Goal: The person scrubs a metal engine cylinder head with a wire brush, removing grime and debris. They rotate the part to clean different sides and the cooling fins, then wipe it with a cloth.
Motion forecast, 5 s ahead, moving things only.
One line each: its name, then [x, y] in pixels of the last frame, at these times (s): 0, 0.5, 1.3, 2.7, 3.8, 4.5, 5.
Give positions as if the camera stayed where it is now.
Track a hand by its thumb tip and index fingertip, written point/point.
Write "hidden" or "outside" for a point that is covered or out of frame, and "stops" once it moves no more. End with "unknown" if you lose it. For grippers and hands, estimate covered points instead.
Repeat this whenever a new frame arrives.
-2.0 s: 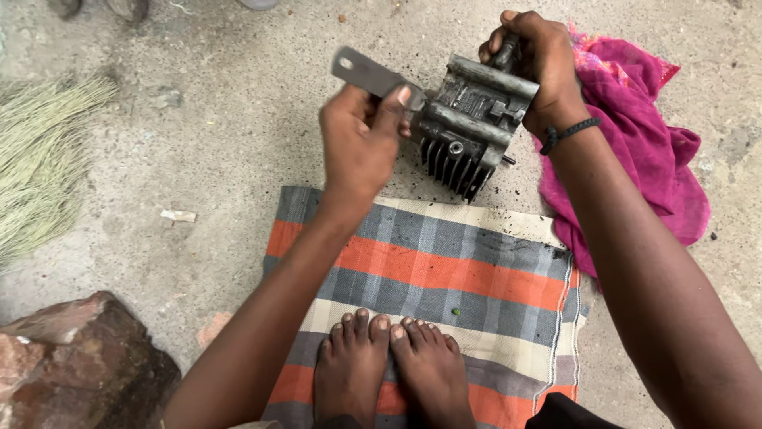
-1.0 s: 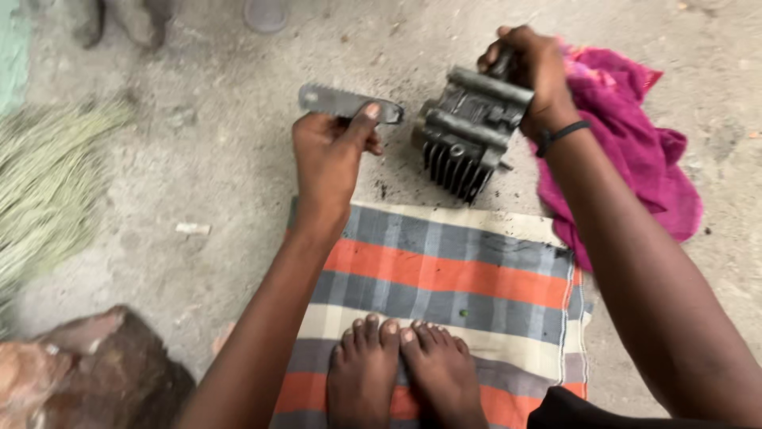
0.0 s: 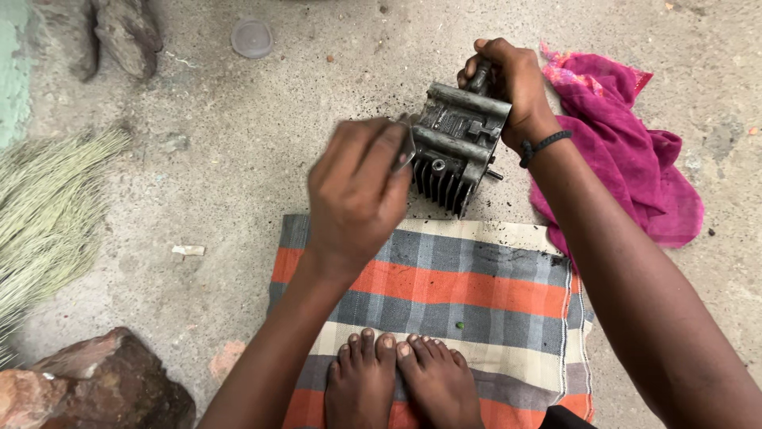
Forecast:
flat serrated metal blade: [405, 143] [409, 142] hidden [354, 108] [388, 114] [416, 150] [399, 124]
left hand: [395, 158]/[395, 135] [421, 145]/[417, 138] [418, 181]/[418, 160] [361, 118]/[363, 112] [392, 116]/[385, 88] [392, 145]/[412, 116] [396, 130]/[409, 110]
right hand: [485, 42]/[473, 58] [481, 40]/[473, 65] [480, 39]/[471, 58] [480, 31]/[462, 49] [468, 31]/[457, 54] [473, 39]/[459, 50] [474, 46]/[463, 59]

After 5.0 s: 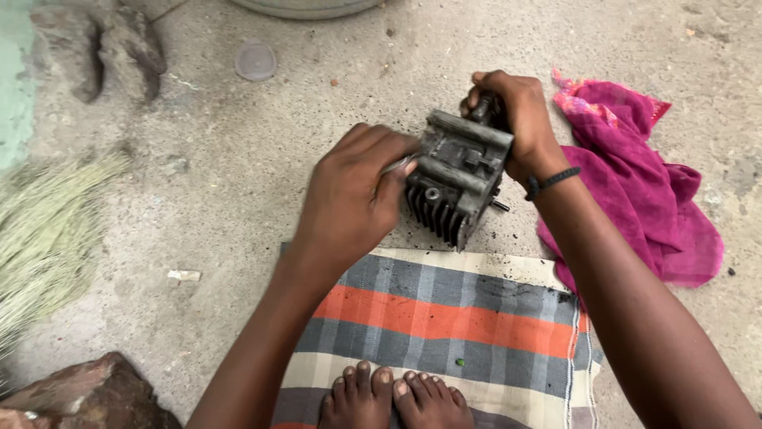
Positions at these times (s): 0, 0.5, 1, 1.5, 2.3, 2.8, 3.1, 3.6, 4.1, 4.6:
finned metal engine cylinder: [457, 175] [454, 178] [467, 172] [484, 166] [496, 171] [496, 156] [487, 149] [462, 160] [466, 157] [460, 161]
flat serrated metal blade: [401, 162] [346, 159] [381, 170] [367, 133] [445, 148] [439, 116] [358, 132] [371, 165] [415, 141] [425, 169]
left hand: [399, 168]/[412, 148] [363, 169]/[361, 163] [397, 177]/[391, 173] [381, 138]/[371, 131] [461, 157]/[459, 160] [454, 123]/[450, 119] [374, 134]/[361, 123] [388, 170]/[379, 165] [427, 153]/[426, 147] [430, 176]/[442, 159]
right hand: [482, 76]/[471, 89] [487, 76]/[476, 99] [494, 70]/[488, 89] [513, 63]/[498, 93] [512, 58]/[492, 89] [489, 140]/[536, 76] [486, 141]/[456, 77] [403, 105]/[411, 123] [427, 53]/[430, 96] [414, 62]/[428, 100]

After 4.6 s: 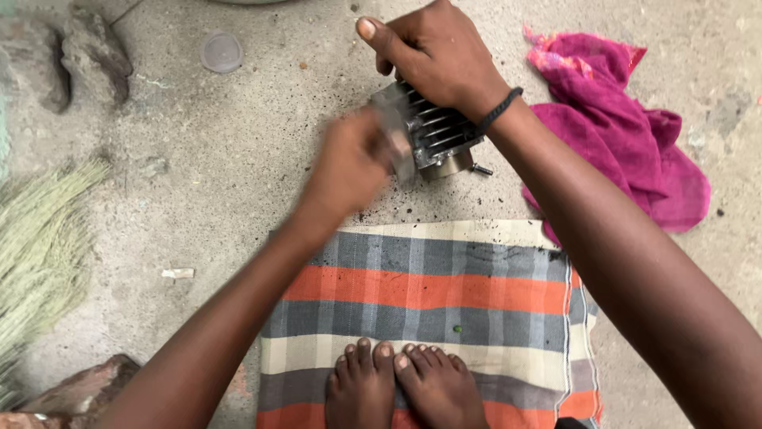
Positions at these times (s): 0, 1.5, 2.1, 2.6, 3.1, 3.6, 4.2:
finned metal engine cylinder: [431, 129] [418, 127] stops
flat serrated metal blade: [395, 141] [383, 144] [356, 126] [367, 131] [379, 136] [382, 143] [346, 168]
left hand: [401, 147]/[411, 128] [400, 154]/[395, 152] [371, 140]/[376, 136] [383, 141]/[385, 129] [391, 147]/[390, 147] [393, 157]/[393, 150] [358, 177]/[352, 173]
right hand: [368, 29]/[393, 68] [366, 29]/[386, 51] [366, 33]/[387, 56] [378, 33]/[395, 49] [374, 28]/[392, 46] [376, 26]/[389, 43] [382, 24]/[392, 39]

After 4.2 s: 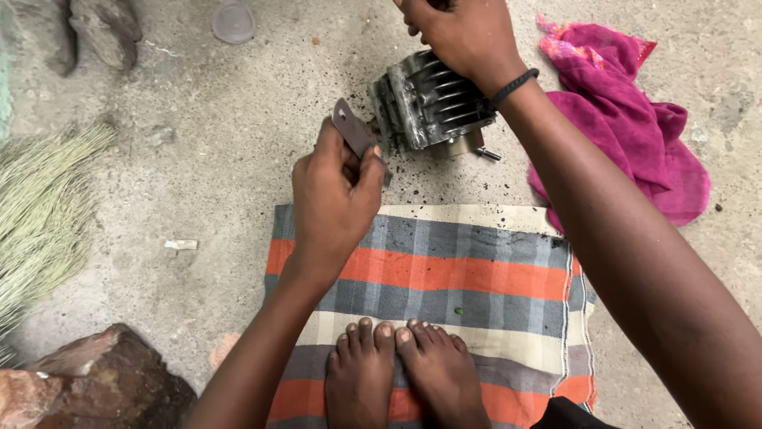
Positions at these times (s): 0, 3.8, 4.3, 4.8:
flat serrated metal blade: [361, 141] hidden hidden [399, 146]
left hand: [373, 151]/[367, 147] [386, 187]/[392, 185] [372, 170]/[384, 160] [379, 151]/[395, 142]

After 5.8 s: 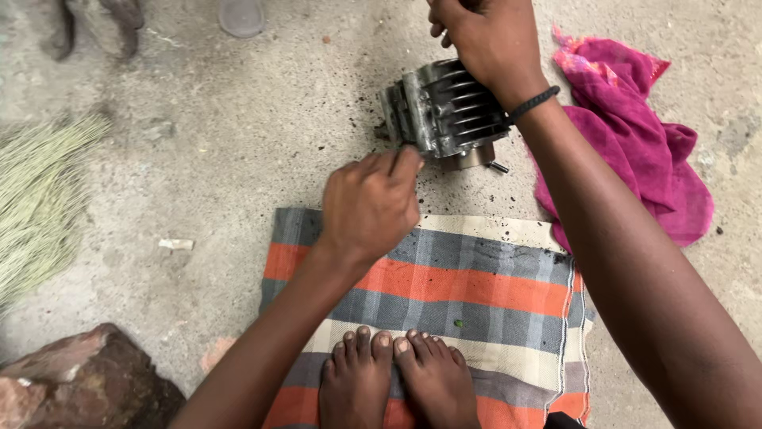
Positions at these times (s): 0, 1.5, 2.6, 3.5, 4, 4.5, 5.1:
flat serrated metal blade: hidden [401, 87] hidden hidden [375, 97] [396, 123] [418, 151]
left hand: [396, 158]/[408, 162] [390, 91]/[395, 91] [399, 103]/[398, 95] [395, 117]/[392, 96] [371, 115]/[368, 101] [407, 126]/[408, 89] [418, 159]/[426, 167]

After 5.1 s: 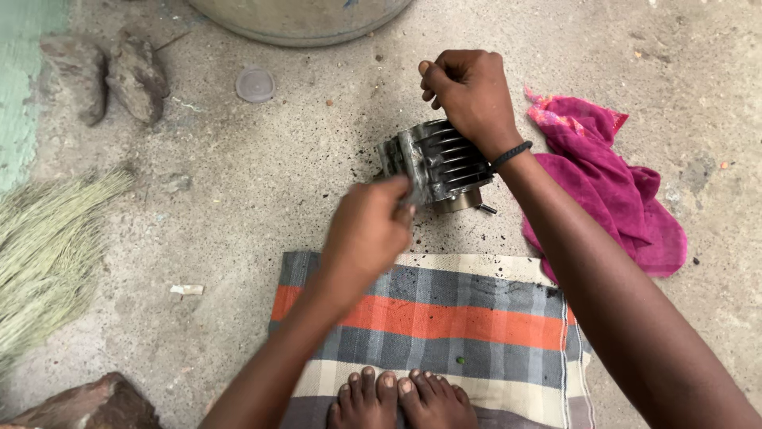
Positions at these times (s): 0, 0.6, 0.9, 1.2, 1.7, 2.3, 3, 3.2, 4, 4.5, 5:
flat serrated metal blade: [407, 200] [400, 162] [397, 173] [401, 172] [382, 105] [396, 155] [386, 150] [393, 192] [410, 199] [407, 208] [404, 218]
left hand: [407, 208]/[415, 214] [400, 171]/[397, 172] [398, 167]/[399, 170] [408, 169]/[398, 173] [372, 127]/[374, 117] [395, 148]/[391, 136] [391, 144]/[384, 137] [397, 183]/[391, 177] [407, 212]/[406, 209] [390, 230]/[405, 220] [410, 218]/[410, 207]

